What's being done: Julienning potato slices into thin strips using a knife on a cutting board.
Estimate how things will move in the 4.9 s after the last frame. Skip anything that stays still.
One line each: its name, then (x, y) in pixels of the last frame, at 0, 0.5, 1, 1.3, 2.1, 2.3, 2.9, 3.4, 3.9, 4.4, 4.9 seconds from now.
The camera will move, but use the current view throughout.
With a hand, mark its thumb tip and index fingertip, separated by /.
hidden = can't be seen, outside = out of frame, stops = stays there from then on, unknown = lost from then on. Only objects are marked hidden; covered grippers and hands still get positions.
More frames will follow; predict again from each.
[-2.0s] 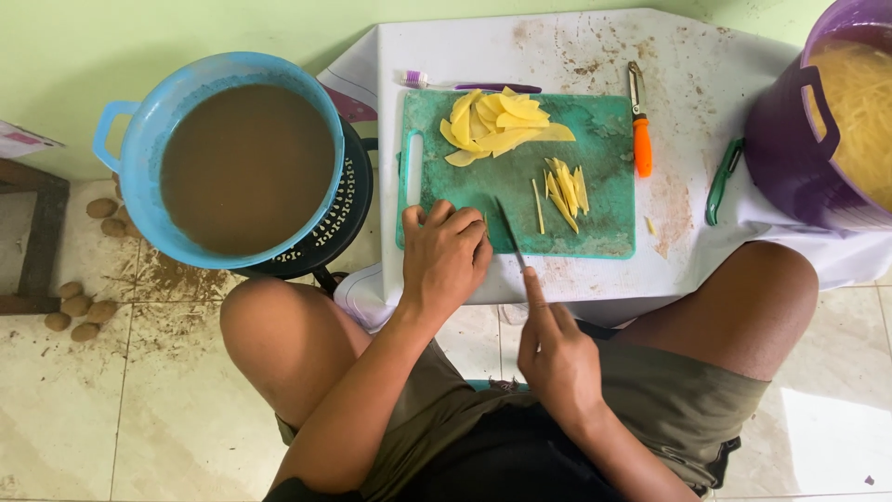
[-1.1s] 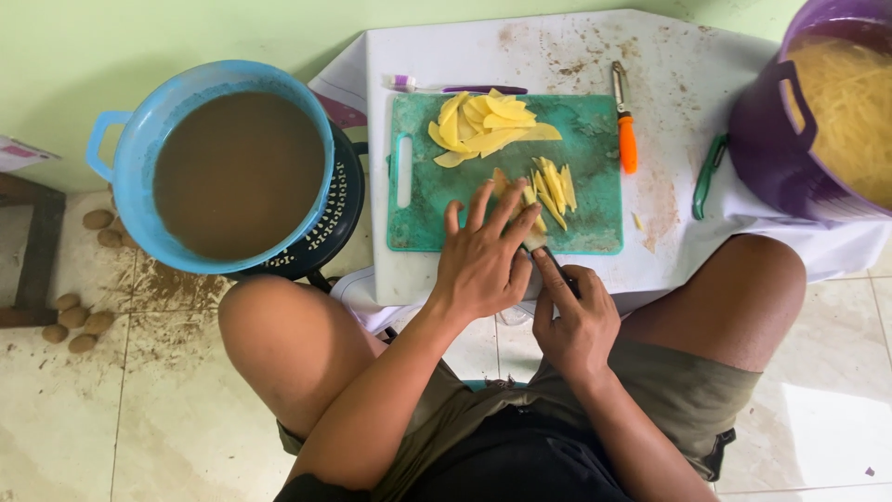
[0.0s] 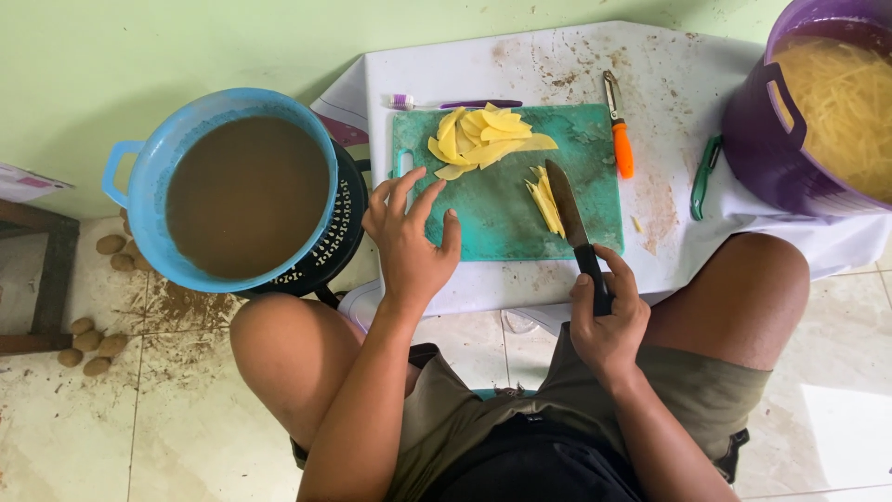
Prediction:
black-handled kitchen knife: (578, 240) (586, 235) (590, 237) (569, 247) (505, 265) (500, 264) (497, 266) (494, 261) (518, 256) (498, 260) (496, 257)
left hand: (449, 215)/(448, 184) (500, 127)/(482, 108) (506, 123)/(504, 114) (476, 209)/(477, 201) (473, 225)/(474, 223) stops
right hand: (589, 277)/(595, 245) (595, 274)/(604, 244) (596, 277)/(606, 242) (586, 283)/(586, 251) (521, 308)/(512, 268) (516, 310)/(507, 270) (517, 315)/(501, 271) (509, 308)/(499, 265) (532, 302)/(527, 262) (514, 311)/(509, 270) (514, 304)/(503, 261)

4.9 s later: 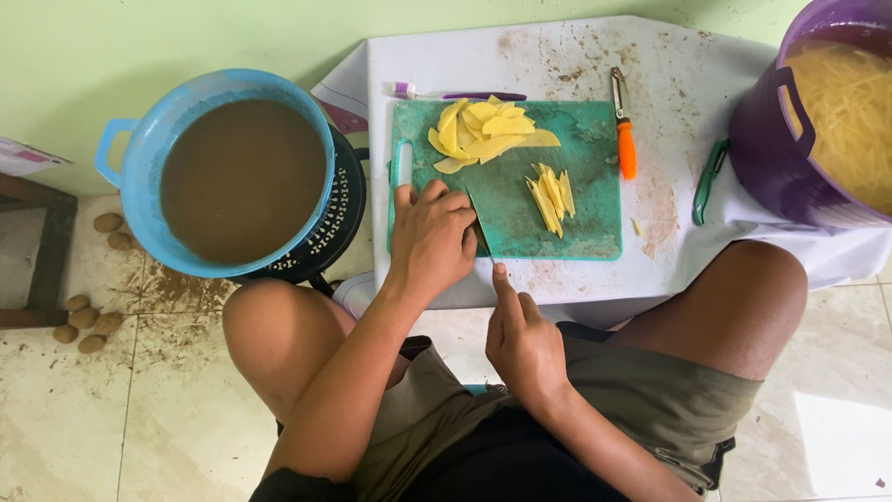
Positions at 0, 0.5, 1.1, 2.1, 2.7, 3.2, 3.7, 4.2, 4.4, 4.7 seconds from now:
black-handled kitchen knife: (492, 258) (500, 267) (491, 256) (498, 266) (514, 260) (501, 264) (498, 264) (500, 253) (516, 259) (510, 266)
right hand: (508, 306)/(498, 263) (512, 317)/(513, 277) (506, 302)/(497, 258) (512, 312)/(504, 272) (524, 305)/(520, 266) (512, 316)/(513, 273) (509, 320)/(509, 275) (512, 305)/(507, 257) (527, 303)/(521, 260) (523, 316)/(522, 273)

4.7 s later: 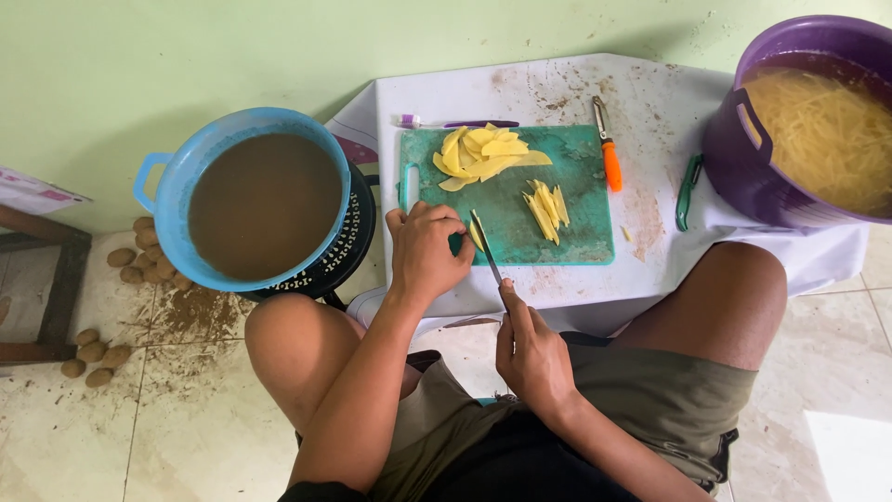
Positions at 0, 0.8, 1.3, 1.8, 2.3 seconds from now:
black-handled kitchen knife: (498, 276) (489, 271) (502, 285) (530, 267) (535, 259)
thin potato slice: (475, 236) (471, 237) (474, 233) (506, 225) (514, 225)
left hand: (465, 237)/(463, 237) (464, 236)/(465, 231) (465, 235)/(467, 231) (467, 232)/(468, 220) (509, 255)/(509, 231)
right hand: (512, 322)/(509, 281) (504, 317)/(493, 275) (523, 331)/(510, 289) (548, 307)/(536, 272) (552, 301)/(535, 270)

